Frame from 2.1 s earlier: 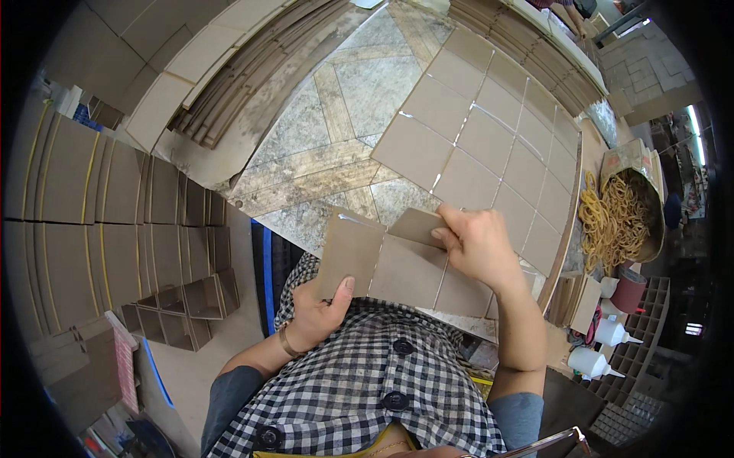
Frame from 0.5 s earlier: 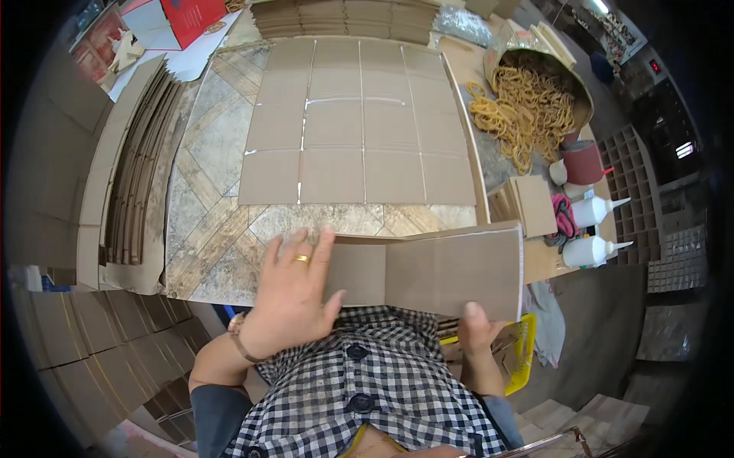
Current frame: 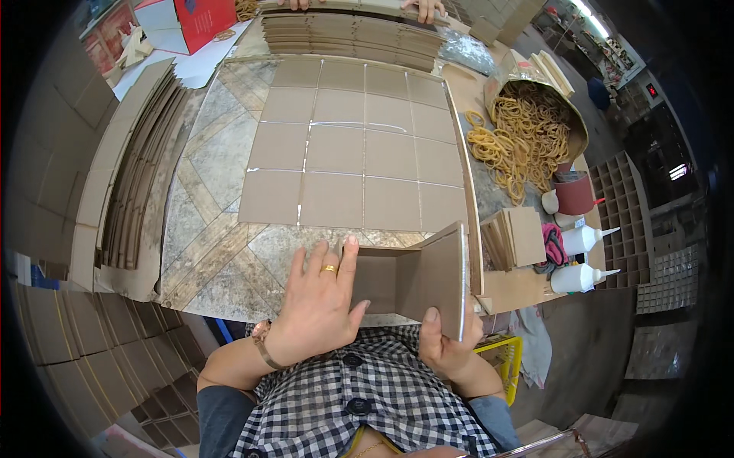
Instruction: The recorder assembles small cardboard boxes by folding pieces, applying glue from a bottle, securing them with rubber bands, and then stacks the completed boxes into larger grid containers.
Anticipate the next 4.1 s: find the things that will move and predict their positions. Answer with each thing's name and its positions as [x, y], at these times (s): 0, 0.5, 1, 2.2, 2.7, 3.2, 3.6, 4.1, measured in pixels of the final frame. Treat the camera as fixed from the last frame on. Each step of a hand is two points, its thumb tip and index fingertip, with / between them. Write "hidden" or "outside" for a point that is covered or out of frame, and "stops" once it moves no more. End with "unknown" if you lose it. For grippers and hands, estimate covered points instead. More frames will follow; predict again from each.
small folded cardboard box: [401, 283] [403, 282] [378, 281] [380, 283] [381, 288] [376, 273] [374, 288] [354, 270]
square cardboard base piece: [384, 251] [385, 250] hidden hidden hidden [375, 271] [374, 288] [356, 274]
yellow rubber band: hidden hidden hidden [370, 245] [378, 261] [331, 275] hidden hidden
left hand: [359, 303]/[351, 239] [363, 307]/[348, 239] [339, 329]/[338, 277] [324, 247]/[319, 258] [327, 253]/[334, 243] [327, 258]/[333, 212] [329, 263]/[340, 238] [312, 278]/[312, 258]
right hand: [434, 311]/[457, 276] [428, 314]/[447, 282] [421, 288]/[435, 264] [417, 228]/[419, 219] [408, 248]/[401, 238] [430, 251]/[417, 229] [422, 276]/[420, 253] [398, 255]/[398, 280]

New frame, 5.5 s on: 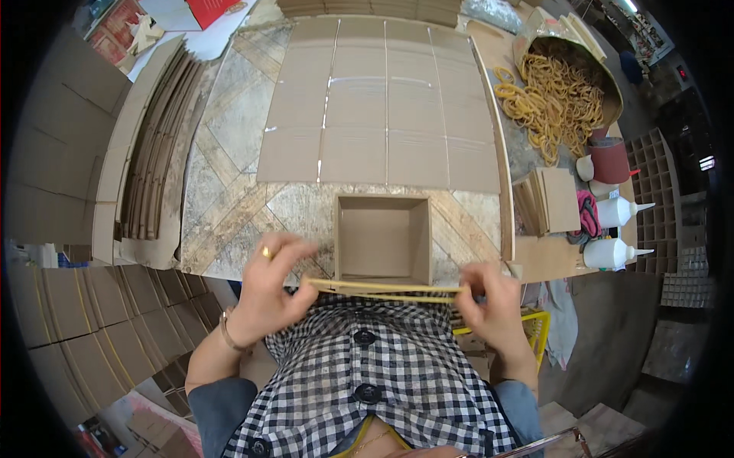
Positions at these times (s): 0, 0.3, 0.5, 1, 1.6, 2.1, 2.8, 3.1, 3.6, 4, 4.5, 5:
small folded cardboard box: [383, 240] [390, 235] [390, 237] [391, 240] [200, 413] [230, 440] [238, 385] [238, 384] [232, 384] [213, 402] stops
yellow rubber band: [384, 290] [389, 269] [388, 211] hidden hidden hidden hidden hidden hidden hidden hidden hidden
left hand: [308, 279]/[316, 242] [332, 264]/[345, 186] [328, 215]/[338, 173] [333, 242]/[324, 198] [219, 422]/[221, 429] [245, 436]/[242, 433] [261, 377]/[259, 379] [263, 376]/[261, 377] [258, 372]/[251, 375] [228, 283]/[214, 267] [274, 237]/[261, 213] [275, 246]/[263, 228]
right hand: [460, 285]/[461, 265] [450, 253]/[444, 196] [456, 213]/[439, 192] [436, 248]/[437, 192] [306, 296]/[293, 274] [316, 276]/[309, 266] [319, 280]/[315, 273] [322, 277]/[317, 269] [319, 276]/[315, 273] [440, 243]/[437, 229] [444, 254]/[444, 241] [445, 262]/[444, 253]

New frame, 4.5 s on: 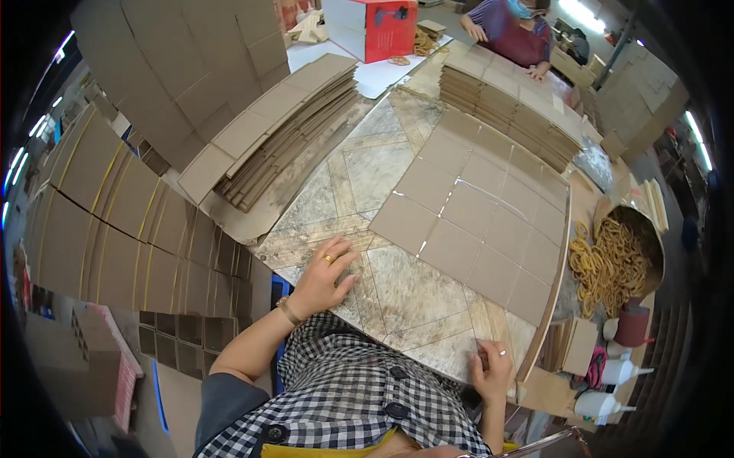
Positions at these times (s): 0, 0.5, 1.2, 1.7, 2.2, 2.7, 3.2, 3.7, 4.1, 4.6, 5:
small folded cardboard box: [190, 360] [190, 360] [190, 360] [190, 360] [230, 377] [238, 376] [218, 424] hidden hidden [20, 202] hidden
group of open cardboard boxes: [183, 337] [183, 337] [183, 337] [183, 337] [196, 336] [201, 338] [165, 397] hidden hidden [32, 162] [34, 152]
left hand: [354, 278]/[356, 255] [349, 286]/[348, 266] [333, 308]/[332, 291] [164, 347]/[153, 326] [171, 335]/[171, 311] [177, 337]/[178, 331] [147, 404]/[145, 398] unknown
right hand: [474, 356]/[480, 345] [470, 362]/[473, 355] [479, 347]/[482, 336] [235, 373]/[211, 353] [246, 354]/[229, 353] [243, 355]/[236, 351] [214, 402]/[211, 401] unknown

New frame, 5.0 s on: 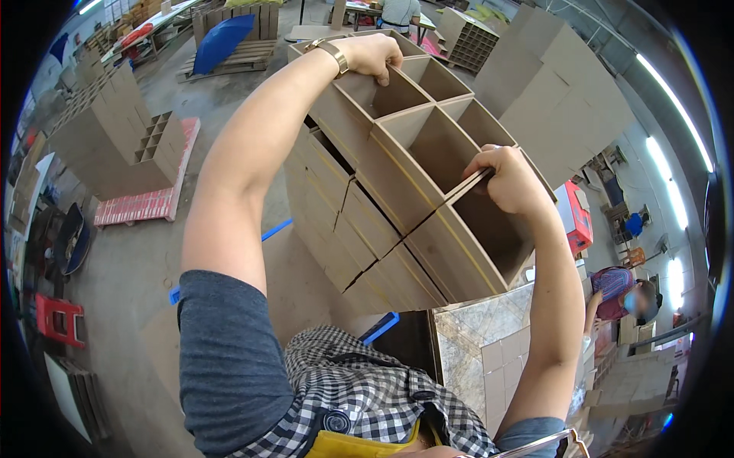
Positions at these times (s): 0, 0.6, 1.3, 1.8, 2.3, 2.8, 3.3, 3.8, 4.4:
small folded cardboard box: [485, 237] [482, 244] [484, 247] [484, 244] [481, 246] [476, 251] stops
group of open cardboard boxes: [436, 118] [431, 121] [425, 119] [424, 116] [432, 123] [419, 121] stops
left hand: [383, 85]/[389, 74] [380, 87]/[388, 76] [375, 90]/[384, 77] [382, 107]/[388, 82] [386, 101]/[390, 82] [347, 11]/[343, 4] [275, 112]/[294, 113] [273, 112]/[290, 111] [280, 135]/[294, 137]
right hand: [487, 185]/[470, 175] [482, 188]/[467, 178] [487, 193]/[467, 183] [485, 196]/[468, 179] [475, 194]/[471, 174] [516, 192]/[522, 136] [458, 329]/[452, 288] [461, 336]/[452, 288] [436, 315]/[435, 283]

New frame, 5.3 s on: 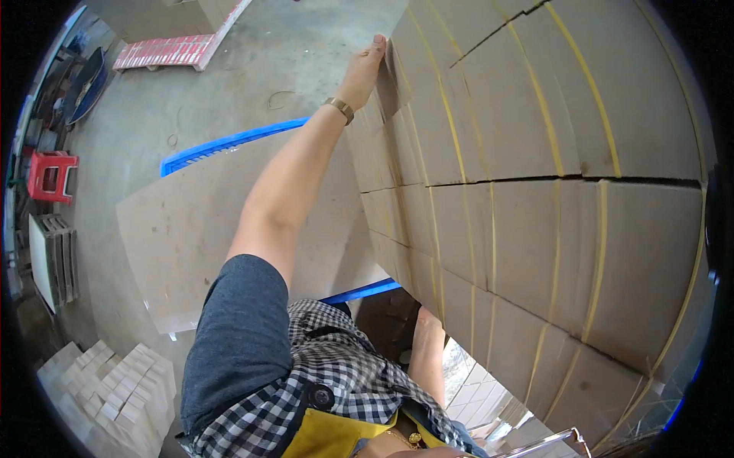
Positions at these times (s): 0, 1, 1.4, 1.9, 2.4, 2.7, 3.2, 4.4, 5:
left hand: [380, 36]/[393, 47] [366, 78]/[375, 83] [356, 77]/[366, 83] [360, 85]/[366, 94] [362, 98]/[359, 93] [375, 202]/[364, 182] [475, 358]/[500, 347] [394, 25]/[398, 25] [406, 33]/[400, 22]
right hand: [463, 287]/[463, 261] [438, 268]/[425, 256] [381, 290]/[393, 277] [384, 283]/[392, 278] [387, 288]/[395, 283] [411, 302]/[421, 294] [478, 299]/[488, 286] [490, 277]/[499, 265] [489, 274]/[497, 265]

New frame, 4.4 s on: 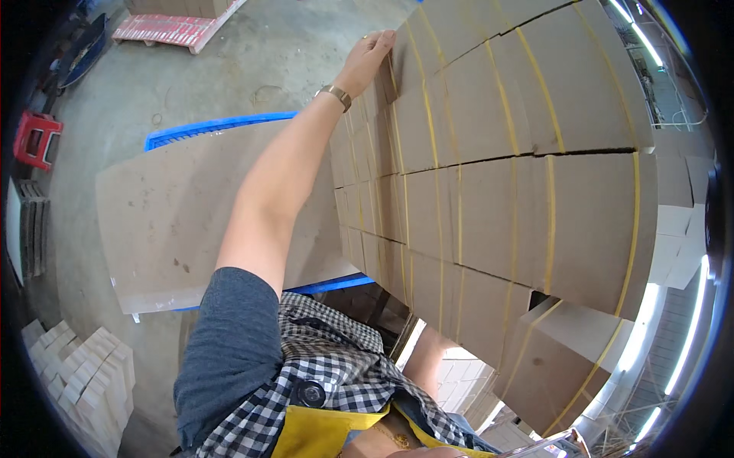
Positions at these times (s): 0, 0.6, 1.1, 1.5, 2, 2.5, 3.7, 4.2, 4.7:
left hand: [392, 34]/[394, 36] [401, 43]/[396, 33] [403, 44]/[397, 37] [403, 44]/[400, 44] [400, 51]/[391, 35] [398, 249]/[387, 194] [369, 38]/[362, 25] [392, 36]/[399, 49] [393, 37]/[397, 52]
right hand: [453, 269]/[462, 260] [452, 267]/[460, 261] [453, 270]/[460, 265] [455, 274]/[461, 269] [458, 298]/[463, 293] [429, 317]/[433, 312] [396, 289]/[414, 287] [401, 281]/[415, 283] [410, 298]/[422, 294]

